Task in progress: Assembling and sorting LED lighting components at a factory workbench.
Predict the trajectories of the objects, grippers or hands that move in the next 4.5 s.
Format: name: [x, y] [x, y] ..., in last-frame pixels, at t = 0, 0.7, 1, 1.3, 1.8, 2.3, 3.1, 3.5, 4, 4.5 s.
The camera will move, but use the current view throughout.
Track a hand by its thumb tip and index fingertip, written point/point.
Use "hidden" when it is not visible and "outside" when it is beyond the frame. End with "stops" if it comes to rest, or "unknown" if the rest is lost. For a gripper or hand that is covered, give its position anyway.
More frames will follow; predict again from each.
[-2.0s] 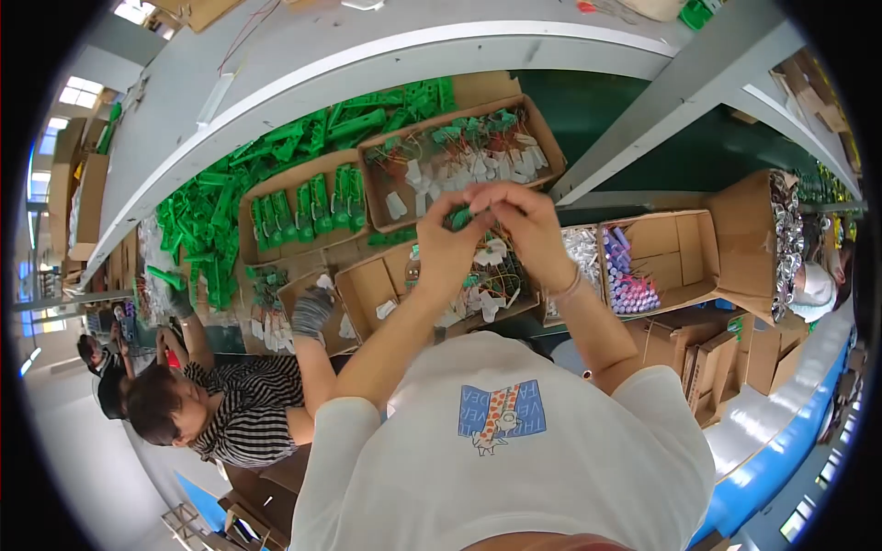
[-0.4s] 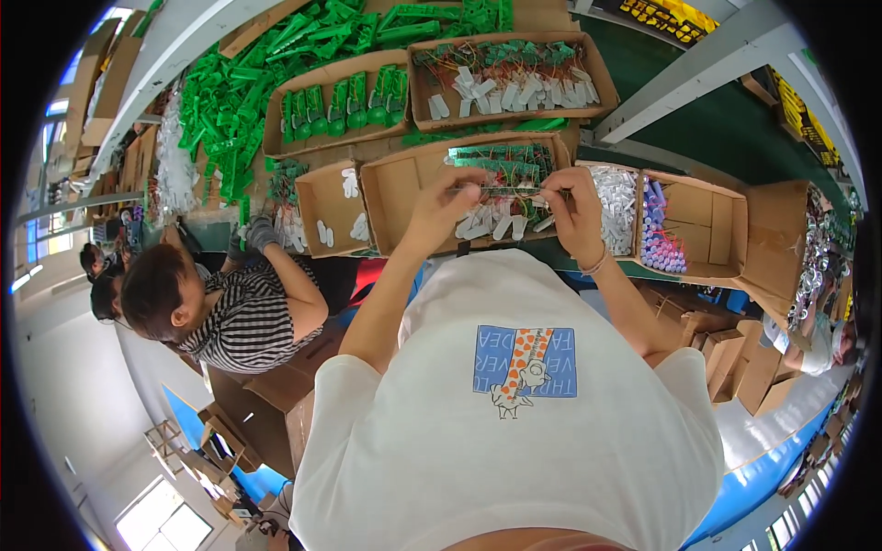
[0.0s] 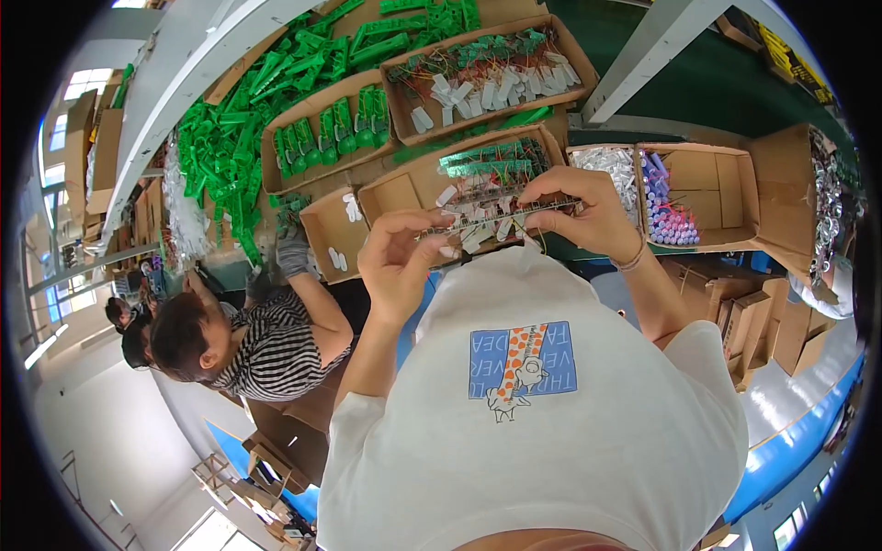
green circuit board strip with wired white LEDs: [496, 218] [512, 219] [524, 209] [530, 206] [515, 202] [496, 199] [487, 179] [483, 171] [508, 76] hidden
left hand: [442, 238]/[428, 219] [456, 237]/[432, 231] [465, 249]/[466, 217] [491, 232]/[496, 213] [466, 222]/[470, 209] [468, 201]/[482, 182] [480, 177]/[478, 168] [476, 171]/[473, 166] [497, 70]/[498, 66] [433, 69]/[425, 59]
right hand: [532, 222]/[528, 200] [544, 231]/[534, 211] [544, 221]/[535, 197] [544, 217]/[536, 187] [544, 213]/[541, 191] [522, 192]/[512, 186] [492, 170]/[490, 175] [492, 162]/[493, 158] [512, 74]/[517, 59] [559, 32]/[568, 25]

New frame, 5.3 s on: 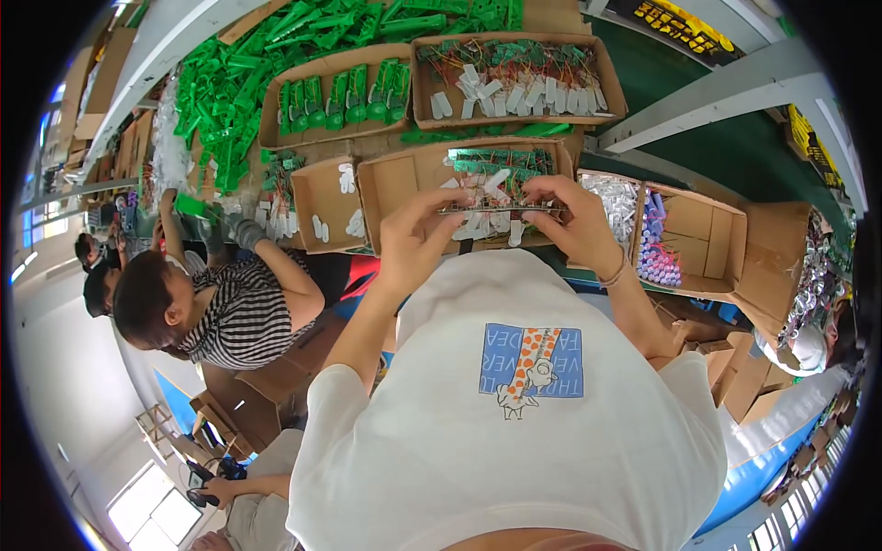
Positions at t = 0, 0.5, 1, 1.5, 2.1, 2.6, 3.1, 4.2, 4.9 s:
green circuit board strip with wired white LEDs: [496, 208] [497, 219] [516, 226] [506, 227] [496, 213] [473, 189] [494, 179] [445, 45] [434, 56]
left hand: [458, 222]/[462, 197] [452, 230]/[446, 210] [492, 245]/[500, 212] [475, 236]/[473, 225] [466, 211]/[484, 200] [428, 182]/[440, 171] [486, 171]/[494, 158] [426, 36]/[434, 32] [429, 219]/[434, 211]
right hand: [532, 218]/[532, 197] [537, 221]/[539, 205] [527, 235]/[533, 198] [542, 232]/[544, 214] [524, 210]/[515, 203] [492, 207]/[488, 190] [510, 162]/[497, 160] [442, 34]/[438, 30] [505, 226]/[508, 217]

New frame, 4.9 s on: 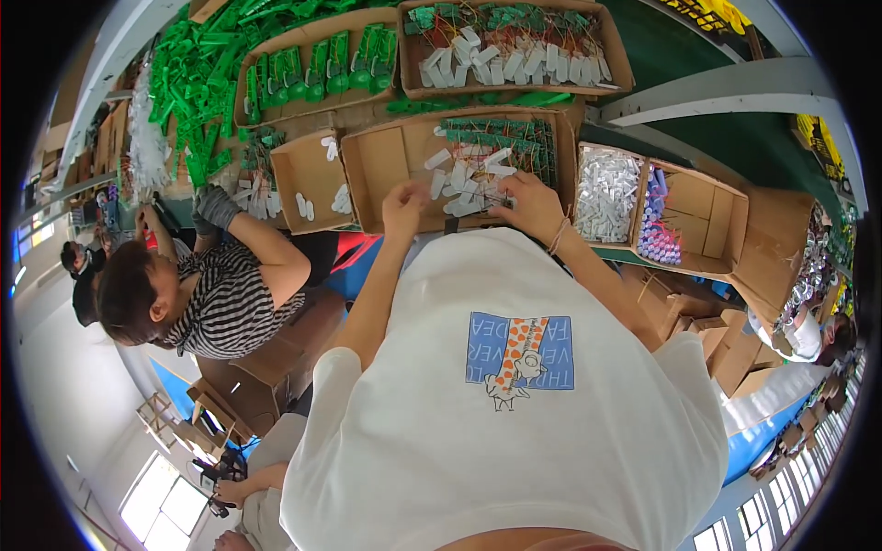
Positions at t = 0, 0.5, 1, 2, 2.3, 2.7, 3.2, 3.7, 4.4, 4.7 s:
green circuit board strip with wired white LEDs: hidden [486, 137] [473, 165] [508, 194] [508, 199] [529, 195] [509, 194] [503, 212] [466, 186] [477, 192]
left hand: [417, 194]/[423, 184] [449, 145]/[451, 129] [443, 178]/[441, 169] [442, 209]/[449, 196] [442, 212]/[453, 199] [479, 216]/[498, 192] [463, 206]/[467, 196] [490, 237]/[490, 212] [446, 175]/[460, 162] [454, 187]/[471, 181]
right hand: [499, 201]/[502, 191] [565, 119]/[561, 113] [471, 80]/[473, 63] [535, 204]/[544, 181] [536, 208]/[537, 189] [550, 205]/[554, 168] [548, 198]/[546, 185] [542, 202]/[525, 180] [478, 196]/[475, 181] [490, 207]/[484, 192]

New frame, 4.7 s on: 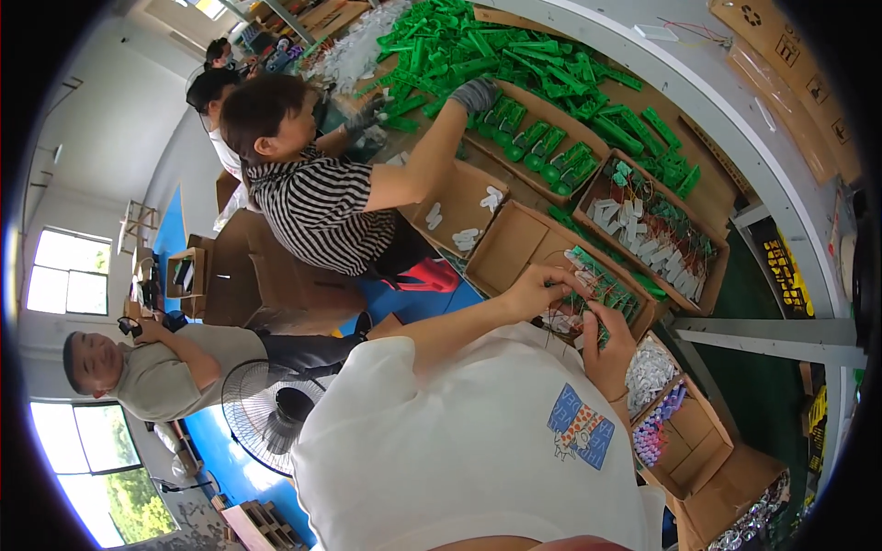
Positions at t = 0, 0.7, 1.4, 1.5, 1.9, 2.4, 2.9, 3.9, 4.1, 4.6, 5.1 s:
green circuit board strip with wired white LEDs: [584, 303] [599, 300] [608, 296] [610, 294] [651, 259] hidden hidden hidden hidden hidden hidden
green circuit board strip with wired white LEDs: hidden hidden hidden hidden hidden hidden [592, 274] [610, 312] [626, 322] [626, 323] [618, 325]
left hand: [568, 291]/[581, 295] [598, 285]/[605, 284] [607, 296]/[606, 291] [611, 296]/[613, 290] [658, 261]/[662, 251] [627, 162]/[622, 144] [558, 271]/[566, 261] [578, 282]/[589, 272] [575, 291]/[591, 288] [578, 302]/[596, 298] [579, 304]/[599, 301]
right hand: [591, 316]/[593, 305] [610, 295]/[603, 293] [625, 296]/[617, 282] [628, 298]/[624, 285] [677, 264]/[679, 251] [683, 226]/[692, 223] [600, 294]/[608, 284] [623, 344]/[631, 333] [630, 340]/[648, 327] [632, 346]/[653, 336] [626, 344]/[641, 340]

